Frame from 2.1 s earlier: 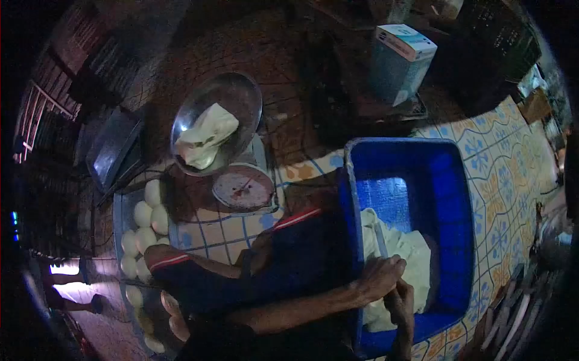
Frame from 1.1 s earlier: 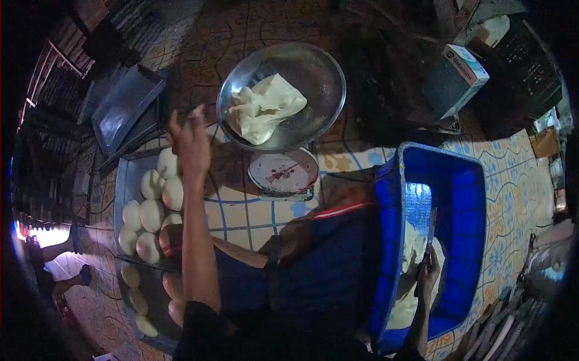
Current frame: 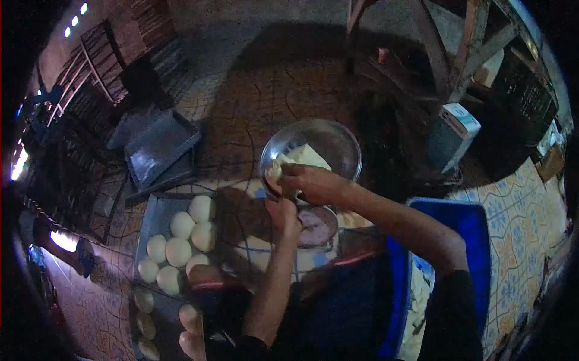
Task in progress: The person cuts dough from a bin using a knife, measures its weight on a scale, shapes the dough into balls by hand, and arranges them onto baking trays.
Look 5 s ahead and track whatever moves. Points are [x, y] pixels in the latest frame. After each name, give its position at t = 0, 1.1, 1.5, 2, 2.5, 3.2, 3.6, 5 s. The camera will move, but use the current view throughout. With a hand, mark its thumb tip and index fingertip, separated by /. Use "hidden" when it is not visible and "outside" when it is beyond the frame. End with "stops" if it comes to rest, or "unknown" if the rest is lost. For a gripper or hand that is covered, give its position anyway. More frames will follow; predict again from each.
pale dough portion: [299, 167] [334, 134] [345, 134] [406, 205] [302, 294] [314, 282] [308, 291] [320, 300]
left hand: [289, 188]/[282, 179] [278, 181]/[275, 172] [279, 175]/[266, 161] [282, 179]/[278, 172] [321, 294]/[314, 271] [274, 274]/[285, 267] [282, 276]/[290, 269] [303, 275]/[303, 265]
right hand: [296, 193]/[278, 182] [352, 123]/[336, 109] [369, 135]/[355, 117] [444, 191]/[427, 171] [325, 280]/[315, 269] [324, 263]/[316, 261] [325, 262]/[319, 269] [314, 268]/[309, 266]

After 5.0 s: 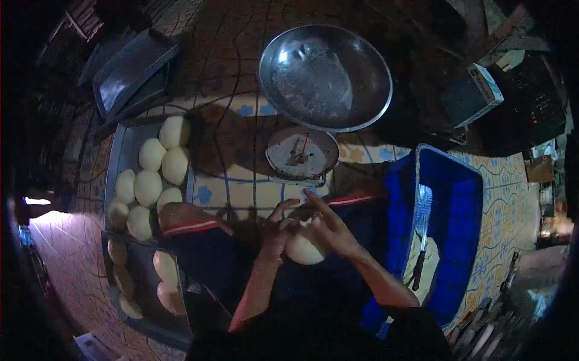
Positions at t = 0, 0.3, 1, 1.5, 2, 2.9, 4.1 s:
pale dough portion: [306, 242] [309, 237] [285, 188] [131, 140] [128, 149] stops
left hand: [297, 218]/[296, 204] [272, 226]/[259, 189] [239, 215]/[229, 202] [108, 233]/[98, 224] [224, 247]/[253, 216] [261, 122]/[249, 111] [270, 93]/[260, 85]
right hand: [315, 212]/[306, 207] [312, 221]/[311, 223] [259, 215]/[264, 183] [92, 148]/[96, 121] [243, 184]/[253, 147] [440, 195]/[429, 189] [326, 106]/[321, 87]

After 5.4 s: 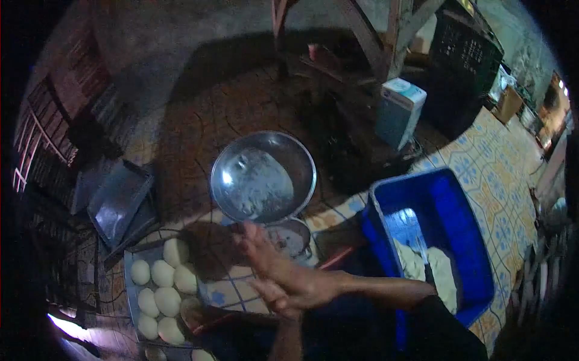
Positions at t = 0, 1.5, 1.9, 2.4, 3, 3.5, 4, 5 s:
knife with dark handle: [426, 262] [476, 227] [426, 249] [407, 289] [407, 245] [412, 247] [422, 242] [284, 192]
pale dough portion: hidden hidden [434, 259] [427, 227] [287, 160] [278, 175] stops
large mass of dough: [430, 275] [415, 286] [428, 285] stops
left hand: [249, 294]/[238, 258] [405, 262]/[396, 240] [444, 257]/[443, 247] [433, 226]/[428, 200] [279, 154]/[272, 131] [211, 198]/[200, 187] [375, 259]/[376, 255] [265, 135]/[263, 132]
right hand: [268, 297]/[249, 241] [473, 249]/[476, 241] [440, 274]/[437, 260] [419, 308]/[415, 295] [413, 266]/[412, 254] [416, 267]/[416, 256] [424, 261]/[425, 251] [293, 224]/[289, 204]

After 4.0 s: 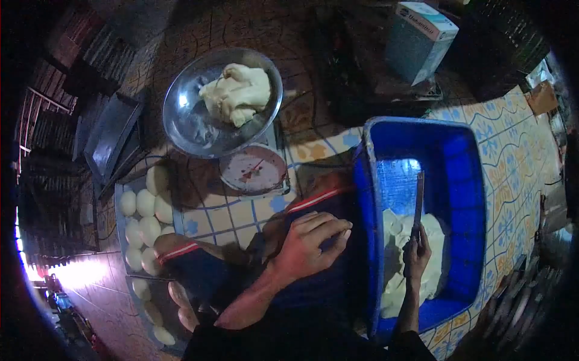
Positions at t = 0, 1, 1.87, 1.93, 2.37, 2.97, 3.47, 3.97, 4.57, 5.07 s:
knife with dark handle: [418, 212] [232, 119] [392, 198] [447, 177] [451, 229] hidden hidden hidden [399, 243] [399, 243]
pale dough portion: [237, 93] [237, 93] [237, 93] [237, 93] [237, 93] [237, 93] [228, 99] [172, 191] [226, 251] [237, 255]
small dough piece: hidden [218, 51] [116, 98] [289, 177] hidden hidden hidden hidden hidden hidden
left hand: [340, 228]/[343, 223] [214, 49]/[215, 46] [184, 119]/[161, 84] [355, 232]/[341, 180] [405, 284]/[424, 270] [177, 167]/[165, 164] [183, 131]/[176, 128] [146, 242]/[163, 210] [198, 242]/[220, 226] [210, 242]/[226, 230]
right hand: [413, 236]/[419, 223] [240, 161]/[242, 134] [384, 225]/[385, 200] [434, 223]/[442, 200] [440, 250]/[449, 237] [389, 208]/[391, 189] [204, 110]/[204, 97] [175, 187]/[158, 159] [233, 224]/[233, 234] [251, 206]/[250, 217]

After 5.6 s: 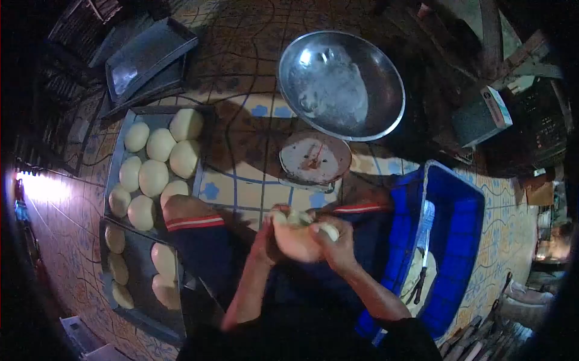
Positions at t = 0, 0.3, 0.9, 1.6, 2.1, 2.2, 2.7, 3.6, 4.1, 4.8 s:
knife with dark handle: [424, 265] [424, 265] [424, 265] [424, 265] [424, 265] [424, 265] [424, 265] [444, 275] [489, 274] [477, 267]
pale dough portion: [302, 237] [308, 234] [307, 229] [249, 233] [202, 234] [141, 249] [135, 248] stops
large mass of dough: [419, 282] [419, 282] [419, 282] [419, 282] [419, 282] [419, 282] [419, 282] [419, 282] [397, 292] [399, 292]
left hand: [263, 216]/[285, 207] [277, 216]/[287, 208] [264, 212]/[279, 211] [289, 285]/[273, 220] [126, 285]/[113, 270] [121, 315]/[111, 306] [216, 253]/[238, 235] [446, 293]/[447, 284] [431, 291]/[435, 285] [445, 283]/[451, 275]
right hand: [318, 222]/[316, 223] [311, 224]/[317, 216] [313, 214]/[315, 219] [253, 247]/[229, 219] [138, 253]/[134, 237] [95, 245]/[96, 234] [231, 226]/[239, 181] [444, 289]/[447, 283] [470, 297]/[477, 294] [465, 293]/[473, 287]

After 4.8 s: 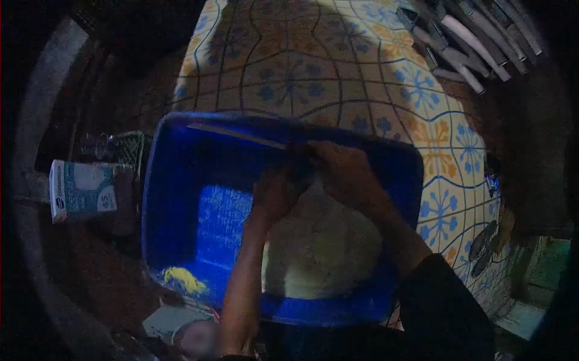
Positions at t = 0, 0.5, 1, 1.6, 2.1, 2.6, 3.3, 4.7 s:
knife with dark handle: [262, 142] [266, 140] [268, 200] [274, 307] [224, 254] [247, 238] [271, 158] [284, 243]
pale dough portion: hidden hidden [258, 272] [167, 340] hidden outside stops
large mass of dough: [318, 242] [314, 249] [328, 254] [313, 242] [313, 242] [313, 242] [304, 246] [263, 321]
left hand: [304, 185]/[294, 162] [318, 269]/[322, 238] [241, 292]/[239, 269] outside/[132, 334] unknown
right hand: [320, 162]/[309, 142] [322, 162]/[310, 144] [306, 224]/[289, 199] [300, 319]/[285, 301] [257, 273]/[237, 259] [270, 267]/[256, 247] [295, 205]/[280, 180] [308, 270]/[304, 258]

